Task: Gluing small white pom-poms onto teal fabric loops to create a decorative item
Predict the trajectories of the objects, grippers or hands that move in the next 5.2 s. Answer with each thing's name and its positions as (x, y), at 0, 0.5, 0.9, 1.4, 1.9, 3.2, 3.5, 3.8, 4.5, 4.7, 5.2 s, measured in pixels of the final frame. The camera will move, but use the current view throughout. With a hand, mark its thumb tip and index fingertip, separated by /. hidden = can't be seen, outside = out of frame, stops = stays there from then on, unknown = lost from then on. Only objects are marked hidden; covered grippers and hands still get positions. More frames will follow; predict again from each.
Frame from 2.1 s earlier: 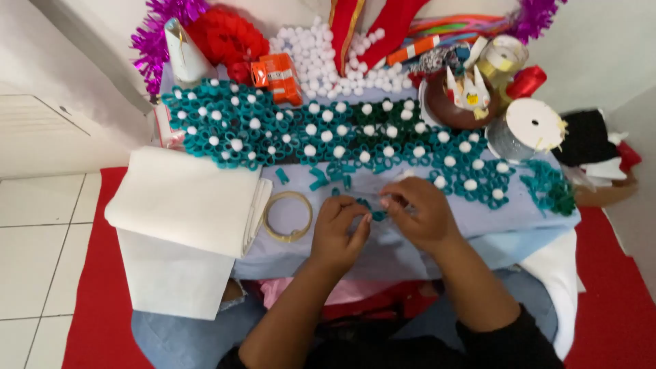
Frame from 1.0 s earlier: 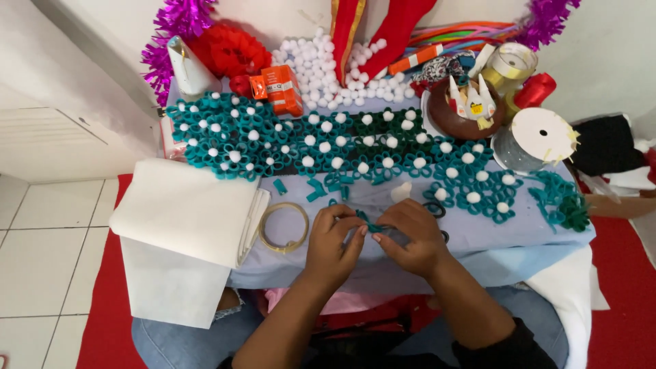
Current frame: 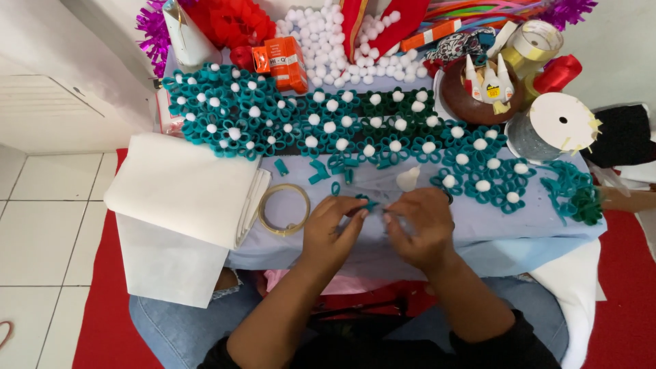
small white glue bottle: (408, 179) (408, 179) (408, 179) (408, 179) (408, 179) (404, 178) (416, 182) (401, 192) (396, 200) stops
teal fabric loop: (369, 206) (354, 198) (353, 198) (354, 198) (358, 205) (360, 202) (363, 203) (357, 201) stops
left hand: (364, 209)/(366, 200) (349, 200)/(349, 197) (351, 201)/(349, 198) (350, 200)/(350, 198) (352, 205)/(349, 200) (357, 205)/(357, 202) (358, 209)/(357, 204) (350, 202)/(351, 193) stops
right hand: (386, 208)/(387, 209) (385, 201)/(399, 201) (364, 201)/(377, 206) (364, 211)/(372, 213) (357, 214)/(364, 220) (392, 180)/(422, 165) (406, 182)/(418, 176) (396, 200)/(399, 190) (400, 199)/(401, 196) stops

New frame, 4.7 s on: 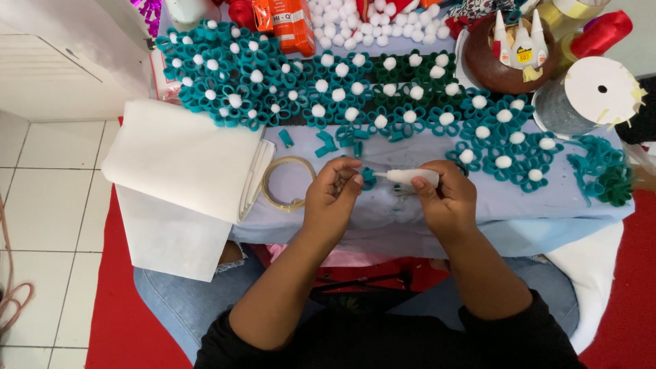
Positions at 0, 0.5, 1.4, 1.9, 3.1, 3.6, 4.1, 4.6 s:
small white glue bottle: (412, 178) (410, 179) (428, 171) (422, 179) (432, 159) (424, 164) (412, 160) (410, 159)
teal fabric loop: (368, 178) (367, 179) (374, 179) (378, 183) (373, 194) (368, 191) stops
left hand: (359, 177)/(362, 164) (359, 178)/(362, 166) (367, 182)/(374, 180) (370, 180)/(378, 185) (370, 196)/(370, 194) (366, 198)/(366, 199) (365, 196)/(364, 198) (362, 202)/(359, 196)
right hand: (414, 176)/(417, 172) (412, 178)/(415, 176) (437, 164)/(435, 163) (425, 171)/(427, 176) (426, 166)/(441, 163) (415, 170)/(432, 169) (407, 167)/(424, 166) (404, 164)/(420, 164)

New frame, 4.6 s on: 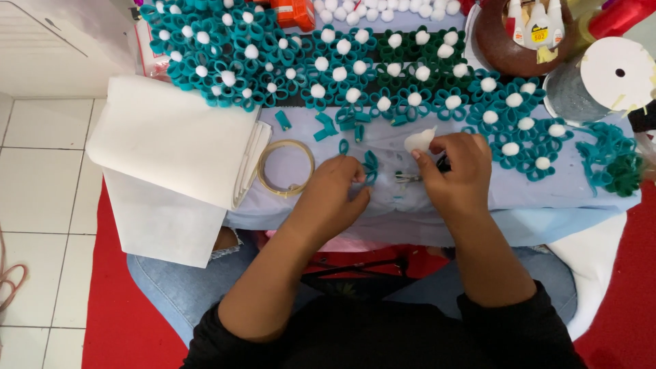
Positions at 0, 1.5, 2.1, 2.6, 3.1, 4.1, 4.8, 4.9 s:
teal fabric loop: (370, 176) (369, 180) (370, 182) (368, 178) (371, 176) (355, 187) (387, 178) (388, 178)
teal fabric loop: hidden hidden hidden hidden hidden (422, 107) (391, 177) (391, 177)
left hand: (367, 188)/(363, 182) (356, 178)/(364, 171) (373, 188)/(366, 174) (367, 186)/(365, 174) (372, 181)/(366, 175) (368, 175)/(370, 171) (385, 181)/(383, 171) (385, 180)/(382, 171)
right hand: (412, 148)/(430, 149) (405, 155)/(422, 154) (406, 156)/(419, 153) (437, 165)/(432, 150) (459, 144)/(454, 138) (431, 102)/(431, 100) (389, 180)/(388, 175) (388, 181)/(387, 175)

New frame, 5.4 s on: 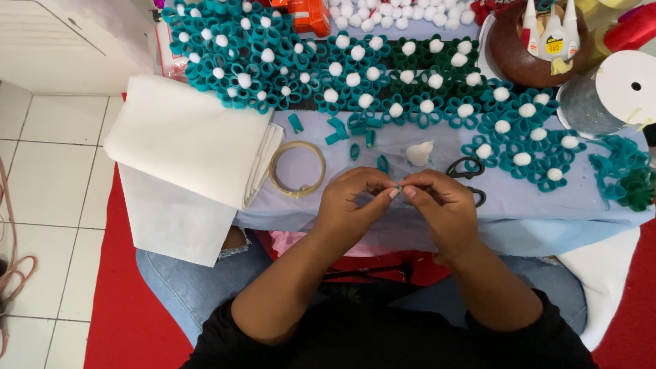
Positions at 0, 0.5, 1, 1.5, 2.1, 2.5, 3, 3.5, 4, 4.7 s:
small white glue bottle: (419, 154) (419, 154) (419, 154) (424, 155) (458, 147) (445, 171) (432, 177) (436, 174) (434, 178) (425, 176)
teal fabric loop: (398, 190) (400, 193) (395, 183) (384, 174) (394, 190) (396, 195) (396, 194) (396, 194) (390, 187) (388, 186)
left hand: (395, 187)/(394, 182) (396, 191)/(397, 186) (390, 191)/(390, 182) (379, 180)/(385, 169) (386, 196)/(398, 173) (387, 199)/(398, 179) (388, 197)/(398, 179) (388, 200)/(397, 180) (381, 189)/(388, 172) (381, 189)/(390, 173)
right hand: (406, 186)/(400, 186) (404, 182)/(402, 187) (425, 172)/(422, 172) (421, 161)/(437, 148) (464, 159)/(457, 140) (456, 176)/(451, 164) (436, 182)/(432, 175) (439, 179)/(437, 172) (442, 185)/(438, 173) (434, 184)/(429, 170)

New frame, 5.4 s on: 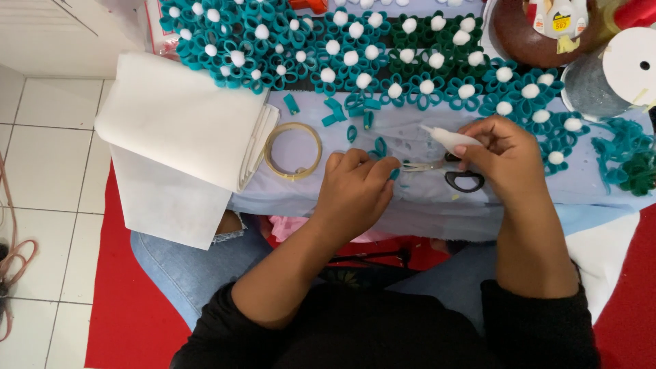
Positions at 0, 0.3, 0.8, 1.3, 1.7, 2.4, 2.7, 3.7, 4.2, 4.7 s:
small white glue bottle: (453, 140) (446, 122) (440, 128) stops
left hand: (388, 179)/(397, 161) (389, 174)/(397, 157) (387, 171)/(393, 156) (380, 170)/(384, 155) (376, 169)/(381, 150) (378, 167)/(384, 149) (380, 167)/(384, 147) (379, 167)/(385, 149) (372, 157)/(389, 138) (370, 154)/(391, 134)
right hand: (459, 150)/(465, 138) (444, 140)/(457, 131) (438, 132)/(453, 133) (442, 151)/(454, 158) (379, 175)/(406, 175) (394, 167)/(406, 171) (389, 167)/(403, 170) (393, 172)/(403, 164) (397, 169)/(399, 166) (397, 167)/(400, 168)

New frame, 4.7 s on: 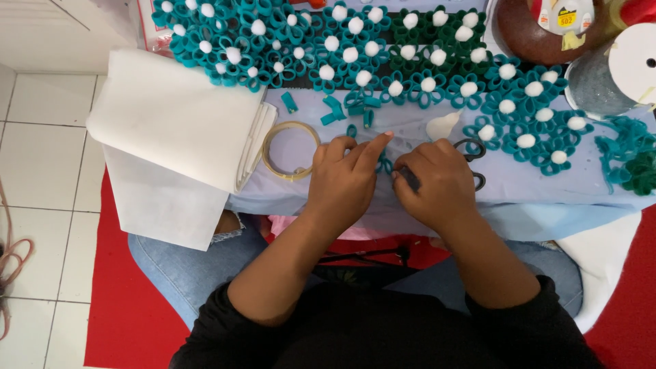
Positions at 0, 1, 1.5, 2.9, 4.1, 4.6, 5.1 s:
V-shaped teal fabric loop pair: (334, 110) (334, 110) (334, 110) (334, 110) (334, 110) (338, 116) (344, 119)
left hand: (368, 151)/(390, 132) (366, 149)/(387, 129) (365, 151)/(387, 128) (367, 161)/(394, 116) (368, 168)/(391, 120) (328, 126)/(327, 117) (342, 125)/(339, 111)
right hand: (396, 165)/(399, 166) (395, 166)/(398, 158) (394, 165)/(398, 158) (394, 163)/(397, 157) (417, 165)/(407, 171) (410, 165)/(404, 173) (423, 132)/(482, 108)

